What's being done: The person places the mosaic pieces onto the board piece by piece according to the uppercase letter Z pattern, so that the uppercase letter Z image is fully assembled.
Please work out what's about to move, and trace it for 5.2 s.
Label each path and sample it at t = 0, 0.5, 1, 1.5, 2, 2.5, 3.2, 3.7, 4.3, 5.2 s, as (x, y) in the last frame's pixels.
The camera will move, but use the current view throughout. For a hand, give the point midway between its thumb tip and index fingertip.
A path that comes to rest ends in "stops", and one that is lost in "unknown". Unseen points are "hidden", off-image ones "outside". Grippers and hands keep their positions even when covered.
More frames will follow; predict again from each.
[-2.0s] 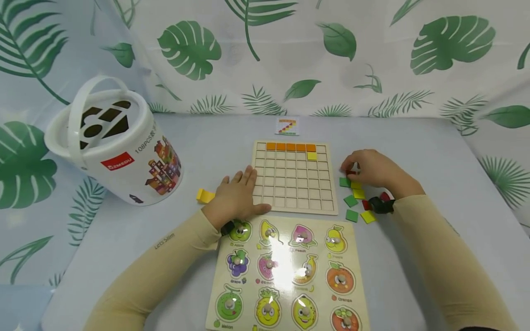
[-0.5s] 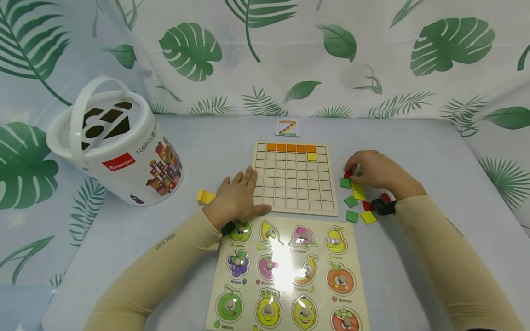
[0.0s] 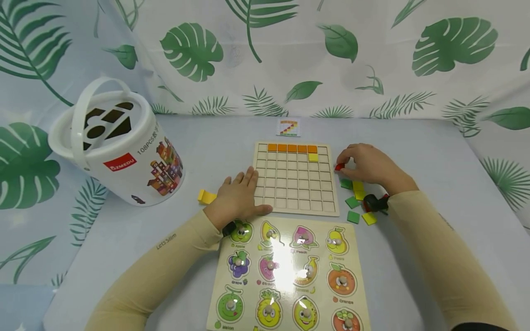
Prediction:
red quarter-circle tile: (340, 167) (312, 157) (303, 157) stops
yellow square tile: (359, 186) (359, 186) (359, 186) (359, 186) (359, 186) (359, 186) (362, 184) (356, 181) (326, 169) (303, 165)
right hand: (346, 169) (320, 159) (310, 159) (320, 159) (352, 179) (366, 187) (366, 186) (361, 183) (332, 171) (308, 167)

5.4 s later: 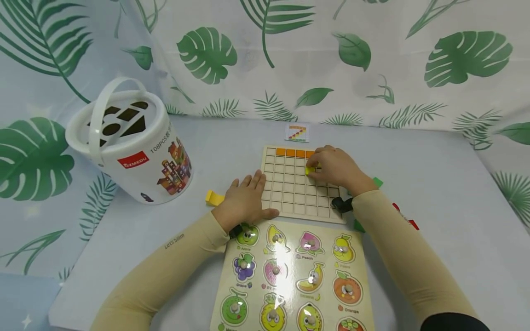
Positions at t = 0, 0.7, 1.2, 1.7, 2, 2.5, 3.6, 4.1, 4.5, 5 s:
red quarter-circle tile: (395, 208) (395, 208) (395, 208) (395, 208) (395, 208) (395, 205) (387, 203) (363, 187) (329, 174) (303, 167)
right hand: (317, 172) (329, 176) (361, 191) (391, 204) (401, 210) (396, 207) (394, 205) (370, 191) (337, 179) (311, 171)

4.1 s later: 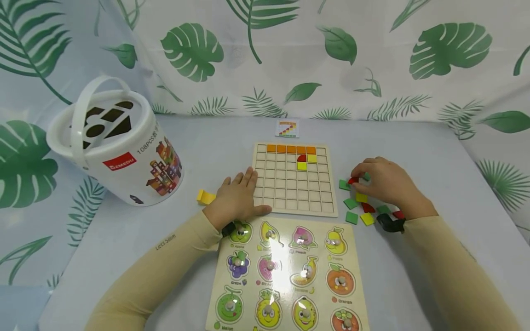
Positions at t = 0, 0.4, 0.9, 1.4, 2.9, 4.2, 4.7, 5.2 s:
red quarter-circle tile: (353, 180) (320, 169) (294, 163) stops
yellow square tile: (362, 198) (362, 198) hidden hidden (361, 196) (293, 174) stops
right hand: (360, 184) (327, 174) (302, 167) (299, 168) (367, 199) (302, 175) (299, 175) (314, 180)

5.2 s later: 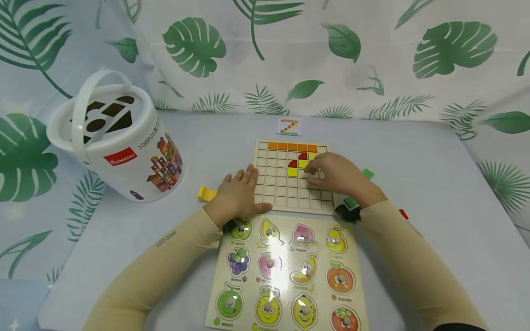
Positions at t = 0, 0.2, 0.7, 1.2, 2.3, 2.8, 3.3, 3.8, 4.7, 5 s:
red quarter-circle tile: (403, 214) (403, 214) (402, 214) (400, 213) (392, 205) (350, 184) (306, 173) (284, 170) stops
right hand: (315, 179) (331, 185) (369, 201) (403, 209) (397, 208) (358, 186) (314, 176) (291, 173) (309, 177) (328, 185)

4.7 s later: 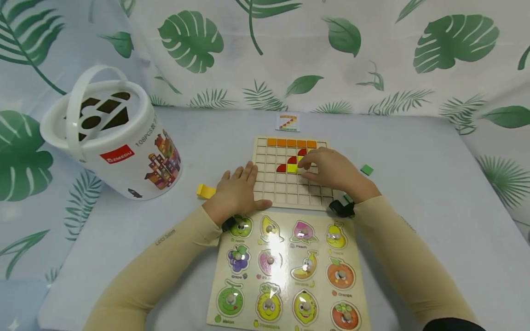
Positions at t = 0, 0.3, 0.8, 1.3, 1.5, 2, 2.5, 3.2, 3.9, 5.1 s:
yellow square tile: (368, 214) (368, 214) (368, 214) (368, 214) (366, 213) (337, 194) (297, 178) (281, 177) stops
right hand: (309, 174) (328, 181) (364, 203) (373, 218) (372, 216) (343, 198) (305, 181) (287, 178) (311, 178) (386, 209)

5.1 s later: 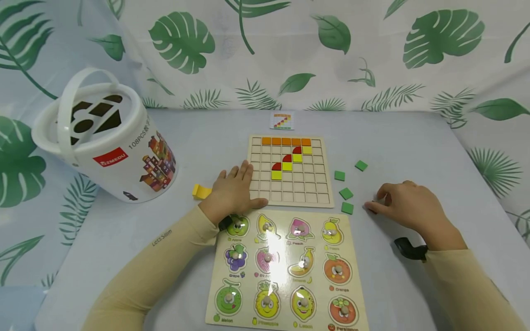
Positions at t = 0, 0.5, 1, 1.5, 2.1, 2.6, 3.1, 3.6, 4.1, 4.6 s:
red quarter-circle tile: hidden (368, 197) (369, 198) (340, 181) (272, 176) (265, 175) stops
right hand: (380, 204) (371, 200) (376, 201) (349, 183) (283, 176) (273, 176) (287, 173) (318, 174) (342, 176) (346, 177)

